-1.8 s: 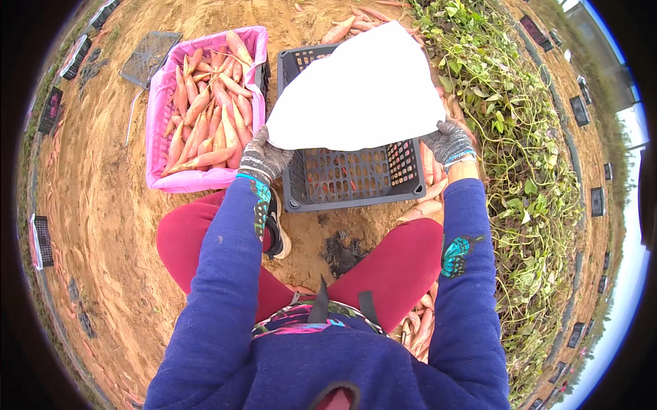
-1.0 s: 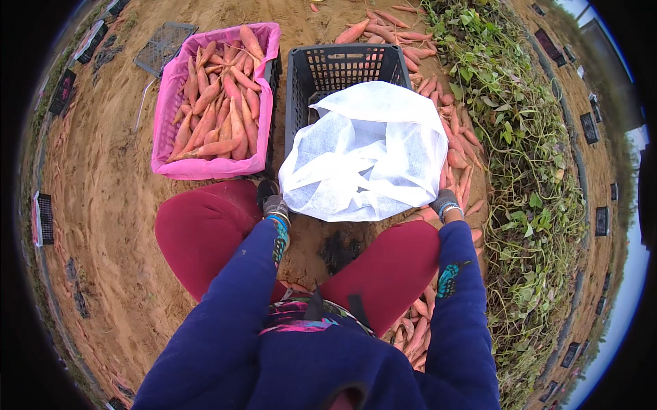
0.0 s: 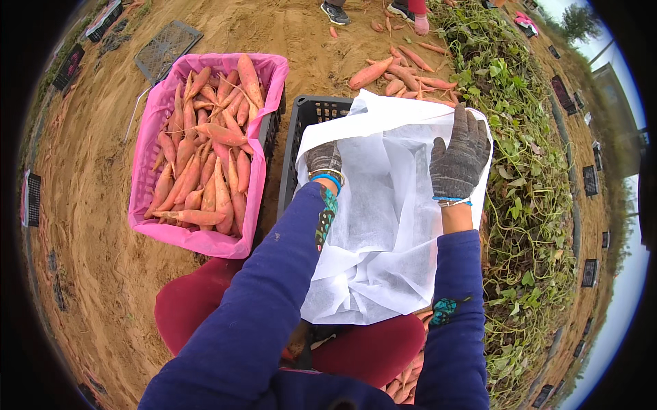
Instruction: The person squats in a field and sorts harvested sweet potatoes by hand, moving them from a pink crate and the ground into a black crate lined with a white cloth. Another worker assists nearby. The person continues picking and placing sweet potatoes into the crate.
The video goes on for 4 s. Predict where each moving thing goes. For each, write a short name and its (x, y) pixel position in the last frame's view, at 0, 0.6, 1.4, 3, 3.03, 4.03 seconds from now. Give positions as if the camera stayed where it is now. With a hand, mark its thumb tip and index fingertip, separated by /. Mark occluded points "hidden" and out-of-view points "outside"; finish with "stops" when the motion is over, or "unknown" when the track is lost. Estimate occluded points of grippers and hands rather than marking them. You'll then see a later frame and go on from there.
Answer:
white cloth liner: (385, 210) (359, 220) (343, 191) (351, 212) (351, 212) (338, 235)
left hand: (331, 136)/(328, 129) (299, 150)/(285, 138) (309, 99)/(293, 87) (330, 160)/(322, 147) (329, 165)/(322, 151) (324, 241)/(320, 234)
right hand: (441, 140)/(461, 108) (447, 161)/(455, 143) (418, 107)/(418, 103) (381, 152)/(387, 147) (379, 162)/(386, 156) (352, 229)/(352, 231)

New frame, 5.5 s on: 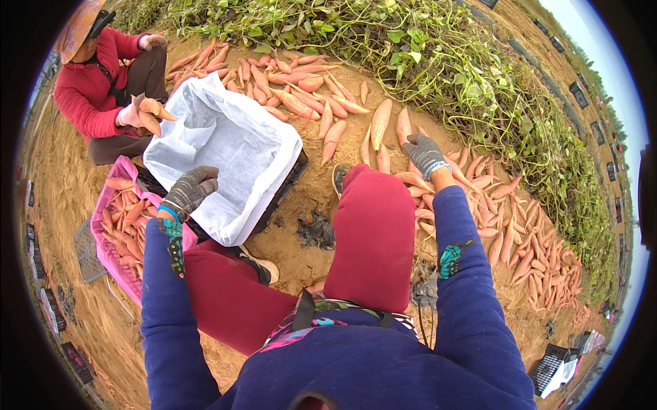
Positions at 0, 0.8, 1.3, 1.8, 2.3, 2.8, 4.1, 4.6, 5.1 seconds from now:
large pale sweet potato: (381, 123) (381, 122) (376, 122) (308, 89) (212, 154) (234, 196) (231, 156) stops
slender pink sweet potato: (325, 120) (325, 120) (325, 120) (325, 120) (325, 120) (325, 120) (246, 195) hidden hidden
tapered orange-pink sweet potato: (295, 104) (295, 104) (295, 104) (295, 104) (295, 104) (295, 104) (295, 104) (311, 103) (344, 183)
plump orange sweet potato: hidden hidden hidden hidden hidden hidden hidden (297, 90) (306, 103)
left hand: (214, 185)/(215, 174) (221, 170)/(222, 153) (190, 167)/(190, 149) (157, 226)/(171, 214) (202, 134)/(210, 140) (238, 187)/(217, 196) (252, 182)/(249, 183) (260, 197)/(259, 196) (260, 186)/(261, 188)
right hand: (405, 147)/(407, 142) (366, 144)/(376, 143) (390, 142)/(385, 144) (361, 134)/(337, 133) (369, 118)/(370, 101) (344, 142)/(355, 133) (302, 107)/(306, 98) (304, 106)/(312, 96) (319, 113)/(322, 97)

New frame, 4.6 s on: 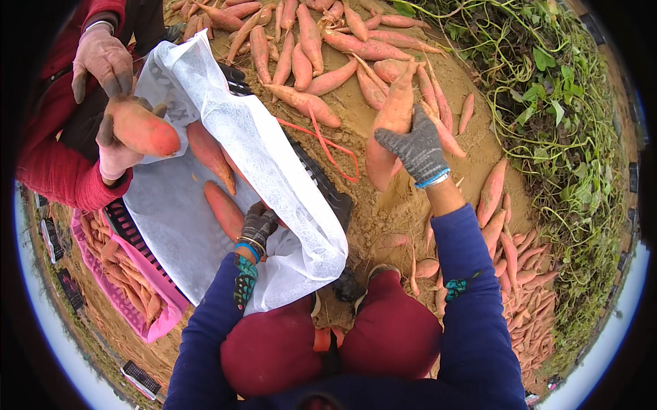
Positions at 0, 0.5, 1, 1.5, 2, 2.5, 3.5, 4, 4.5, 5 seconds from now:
tapered orange-pink sweet potato: (390, 128) (393, 257) stops
long pointed sweet potato: hidden hidden (405, 133) (443, 159) (211, 223) (243, 214) (266, 228) stops
plump orange sweet potato: (372, 90) (376, 97) (406, 211) (415, 212) (407, 202) (452, 172) hidden hidden hidden hidden
pale curved sweet potato: (443, 133) (443, 133) (443, 133) (443, 133) (443, 133) (443, 133) (429, 130) (230, 229) hidden hidden
left hand: (275, 213)/(274, 204) (275, 213)/(278, 208) (262, 213)/(259, 203) (229, 238)/(234, 204) (209, 220)/(206, 203) (242, 207)/(234, 195) (223, 180)/(224, 170) (204, 209)/(232, 180) (237, 176)/(240, 167) (205, 193)/(214, 170)
right hand: (376, 134)/(394, 109) (392, 122)/(404, 95) (404, 160)/(406, 142) (439, 188)/(439, 169) (406, 202)/(414, 188) (432, 173)/(460, 141) (424, 155)/(433, 146) (390, 280)/(369, 226) (482, 192)/(502, 189) (500, 208)/(491, 183)

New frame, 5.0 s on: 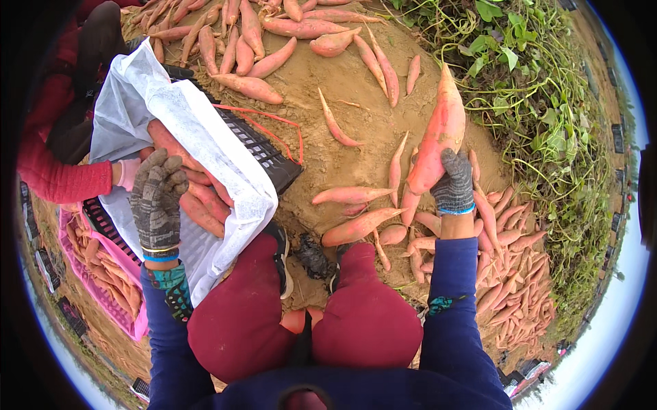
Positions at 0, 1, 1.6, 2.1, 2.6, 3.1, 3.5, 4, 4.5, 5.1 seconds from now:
large pink sweet potato: (439, 131) (195, 212) (187, 209) (187, 209) (187, 209) (187, 209) (195, 233) hidden hidden hidden
thick pale-tipped sweet potato: hidden (454, 197) (434, 174) (250, 212) (167, 221) (204, 194) stops
long thin pink sweet potato: (487, 217) (487, 217) (487, 217) (487, 217) (487, 217) (487, 217) (487, 217) (485, 215) (455, 205) (428, 193)
left hand: (155, 169)/(164, 151) (194, 210)/(166, 191) (161, 180)/(155, 159) (209, 174)/(257, 143) (147, 195)/(169, 186) (202, 178)/(195, 176) (194, 208)/(183, 190) (185, 218)/(174, 204) (166, 207)/(160, 194) (103, 198)/(103, 166)
right hand: (449, 151)/(440, 132) (460, 200)/(472, 197) (427, 190)/(448, 178) (323, 223)/(311, 154) (420, 222)/(422, 201) (406, 214)/(406, 204) (416, 210)/(422, 200) (493, 241)/(504, 240) (475, 225)/(474, 217) (482, 258)/(495, 253)

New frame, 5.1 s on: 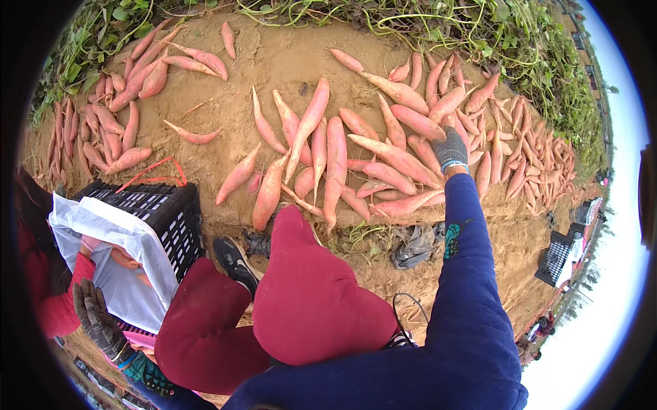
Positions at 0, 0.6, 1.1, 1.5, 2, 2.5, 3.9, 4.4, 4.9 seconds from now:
thick pale-tipped sweet potato: (150, 256) (150, 256) (150, 256) (150, 256) (150, 256) (150, 256) (150, 256) (159, 241) (152, 244)
long spotted sweet potato: (419, 122) (274, 157) hidden (127, 302) (131, 292) hidden (119, 292) (124, 306) (124, 306)
large brownish sweet potato: (398, 92) (398, 92) (397, 89) (410, 63) (213, 98) (145, 238) (148, 216) stops
left hand: (84, 301)/(77, 283) (254, 168)/(267, 140) (58, 272)/(48, 234) (155, 297)/(150, 280) (159, 270)/(155, 257) (137, 234)/(136, 232) (134, 259)/(115, 249) (171, 257)/(169, 241) (162, 245)/(152, 228)
right hand: (431, 141)/(445, 127) (371, 143)/(374, 115) (400, 101)/(406, 82) (409, 55)/(416, 46) (175, 90)/(183, 82) (125, 222)/(114, 189) (372, 207)/(374, 192) (361, 197)/(359, 180) (276, 194)/(271, 157)

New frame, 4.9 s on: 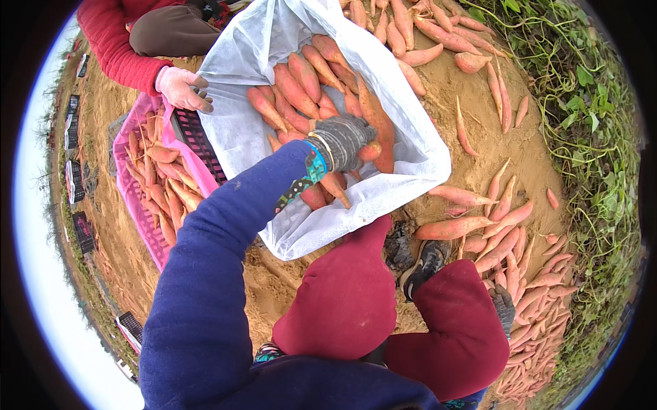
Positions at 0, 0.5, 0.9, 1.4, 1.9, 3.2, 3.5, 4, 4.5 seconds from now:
large pink sweet potato: (311, 193) (311, 193) (311, 193) (311, 193) (311, 193) (294, 173) (294, 173) (283, 160) (285, 159)
thick pale-tipped sweet potato: (349, 146) (332, 143) stops
long spotted sweet potato: (328, 179) (328, 179) (328, 179) (328, 179) (328, 179) (328, 179) (328, 179) (309, 152) (316, 159)
left hand: (358, 158)/(367, 136) (313, 153)/(309, 146) (305, 173)/(307, 166) (281, 150)/(281, 136) (278, 136)/(276, 115) (276, 170)/(289, 149) (311, 160)/(302, 137) (338, 197)/(344, 189) (324, 208)/(340, 195)
right hand: (526, 259)/(529, 235) (539, 212)/(508, 169) (528, 215)/(511, 176) (523, 209)/(515, 173) (522, 209)/(520, 177) (519, 204)/(528, 179) (515, 200)/(525, 179) (518, 201)/(511, 178) (524, 207)/(521, 173)

